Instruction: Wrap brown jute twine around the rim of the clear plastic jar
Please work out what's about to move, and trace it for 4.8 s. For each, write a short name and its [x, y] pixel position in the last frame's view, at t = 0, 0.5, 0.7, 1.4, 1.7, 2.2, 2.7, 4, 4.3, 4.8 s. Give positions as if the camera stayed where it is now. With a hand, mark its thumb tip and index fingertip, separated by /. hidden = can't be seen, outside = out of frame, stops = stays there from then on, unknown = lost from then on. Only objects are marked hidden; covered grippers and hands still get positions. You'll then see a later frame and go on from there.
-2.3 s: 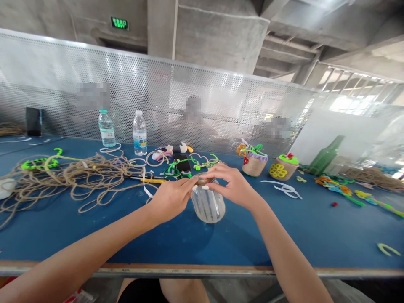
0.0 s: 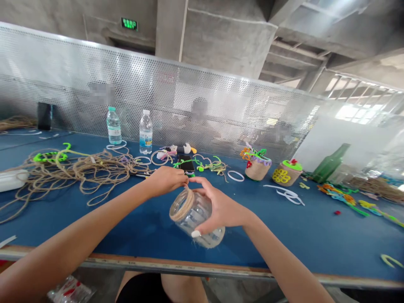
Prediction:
clear plastic jar: [197, 219] [198, 199] [198, 198] [203, 192] [203, 191] [204, 191] [206, 188] [218, 180] [205, 186] [203, 188]
brown jute twine: [98, 171] [105, 172] [106, 172] [110, 172] [110, 172] [108, 172] [105, 171] [95, 171] [102, 172] [100, 172]
left hand: [185, 183]/[184, 184] [201, 168]/[195, 169] [201, 166]/[199, 169] [191, 181]/[192, 182] [192, 183]/[193, 184] [190, 178]/[189, 180] [182, 170]/[183, 172] [145, 140]/[144, 136] [195, 181]/[192, 182] [187, 179]/[188, 183]
right hand: [197, 236]/[188, 182] [185, 203]/[202, 171] [189, 204]/[199, 171] [193, 198]/[208, 169] [193, 199]/[208, 169] [193, 192]/[211, 167] [201, 186]/[208, 167] [211, 177]/[224, 161] [196, 188]/[211, 167] [194, 190]/[211, 167]

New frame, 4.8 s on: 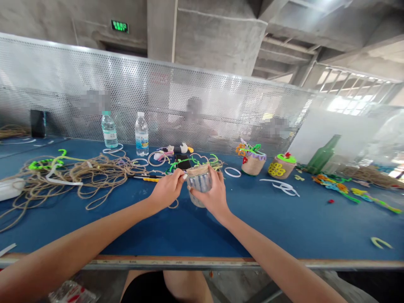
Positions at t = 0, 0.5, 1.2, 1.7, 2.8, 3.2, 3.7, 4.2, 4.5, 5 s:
clear plastic jar: [199, 185] [199, 185] [197, 185] [200, 185] [197, 188] [198, 191] [195, 195] [198, 194] [201, 195] [202, 194]
brown jute twine: [97, 175] [99, 174] [99, 174] [99, 174] [96, 174] [96, 173] [98, 173] [101, 171] stops
left hand: [183, 177]/[184, 181] [185, 175]/[185, 176] [189, 177]/[189, 178] [182, 176]/[180, 182] [182, 172]/[179, 176] [185, 172]/[181, 172] [193, 180]/[194, 181] [189, 179]/[199, 176] [192, 181]/[201, 176] [189, 180]/[199, 180]
right hand: [191, 187]/[207, 165] [190, 188]/[204, 165] [188, 189]/[203, 166] [191, 187]/[206, 169] [195, 185]/[203, 170] [201, 186]/[200, 171] [200, 182]/[197, 171] [203, 177]/[202, 179] [202, 180]/[205, 184] [201, 178]/[203, 183]

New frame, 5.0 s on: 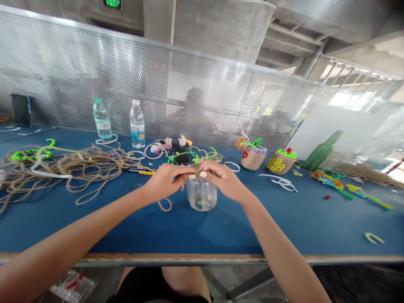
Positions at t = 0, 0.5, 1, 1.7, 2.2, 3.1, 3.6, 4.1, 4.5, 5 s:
clear plastic jar: [202, 190] [203, 190] [206, 188] [202, 194] [202, 194] [206, 195] [204, 188] [206, 184] stops
brown jute twine: [90, 166] [87, 166] [87, 167] [81, 167] stops
left hand: [188, 175]/[199, 175] [189, 175]/[198, 169] [189, 172]/[189, 174] [190, 173]/[189, 177] [188, 174]/[188, 177] [192, 177]/[189, 178] [197, 179]/[198, 179] [190, 173]/[195, 173] [190, 175]/[191, 179] [198, 178]/[190, 180]
right hand: [201, 173]/[203, 179] [196, 175]/[202, 181] [207, 169]/[209, 179] [208, 181]/[213, 184] [203, 179]/[204, 180] [202, 184]/[207, 178] [199, 186]/[200, 167] [206, 173]/[209, 164] [206, 170]/[211, 163] [203, 178]/[213, 166]

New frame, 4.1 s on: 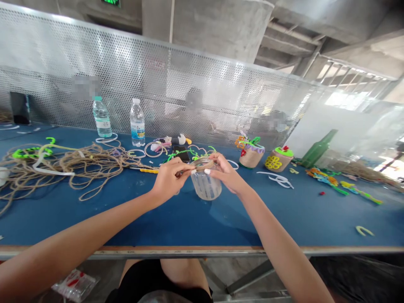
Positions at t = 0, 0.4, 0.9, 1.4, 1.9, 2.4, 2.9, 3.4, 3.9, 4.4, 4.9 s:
clear plastic jar: [206, 180] [207, 180] [208, 182] [211, 186] [200, 195] [205, 190] [208, 183] [204, 187] [206, 183] stops
brown jute twine: [90, 164] [91, 164] [89, 165] [87, 165] [86, 164] [85, 164] [90, 163] [81, 164] stops
left hand: [191, 169]/[195, 169] [191, 171]/[192, 175] [199, 174]/[190, 176] [195, 170]/[189, 173] [184, 176]/[192, 171] [191, 177]/[194, 175] [196, 178]/[199, 167] [191, 180]/[200, 172] [192, 173]/[202, 164] [192, 164]/[203, 164] [191, 169]/[193, 171]
right hand: [206, 170]/[209, 161] [206, 167]/[211, 160] [203, 174]/[213, 163] [221, 162]/[212, 158] [209, 173]/[198, 168] [215, 163]/[203, 155] [208, 173]/[208, 157] [210, 178]/[201, 157] [212, 174]/[208, 161] [212, 173]/[211, 161] [213, 170]/[216, 173]

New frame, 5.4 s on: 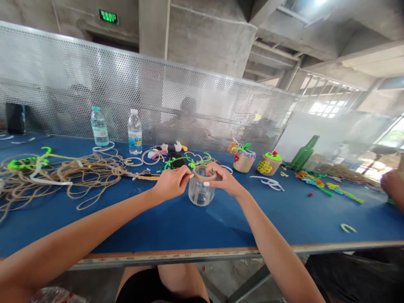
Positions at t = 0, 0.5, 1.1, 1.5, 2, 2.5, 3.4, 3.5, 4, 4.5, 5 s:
left hand: [192, 176]/[188, 176] [196, 175]/[196, 163] [192, 174]/[200, 169] [192, 171]/[188, 172] [192, 174]/[187, 175] [192, 172]/[193, 162] [193, 177]/[197, 163] [193, 178]/[196, 166] [191, 178]/[193, 166] [190, 179]/[192, 168] [189, 178]/[195, 174]
right hand: [204, 184]/[207, 175] [202, 179]/[200, 164] [201, 179]/[199, 162] [203, 179]/[200, 163] [212, 172]/[203, 157] [208, 177]/[203, 159] [200, 185]/[200, 156] [197, 186]/[202, 156] [202, 179]/[199, 159] [204, 184]/[201, 166] [203, 186]/[201, 163]

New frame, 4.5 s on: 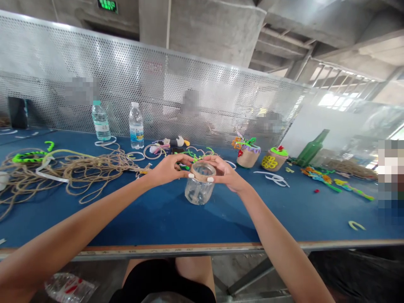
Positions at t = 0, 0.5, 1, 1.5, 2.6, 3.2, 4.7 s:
left hand: [193, 174]/[195, 162] [192, 173]/[197, 169] [191, 172]/[198, 164] [193, 172]/[195, 164] [194, 172]/[196, 162] [192, 170]/[194, 164] [186, 167]/[183, 168]
right hand: [207, 179]/[204, 161] [206, 182]/[204, 158] [204, 179]/[205, 155] [203, 180]/[204, 156] [205, 181]/[203, 157] [201, 182]/[202, 157] [181, 157]/[192, 170]

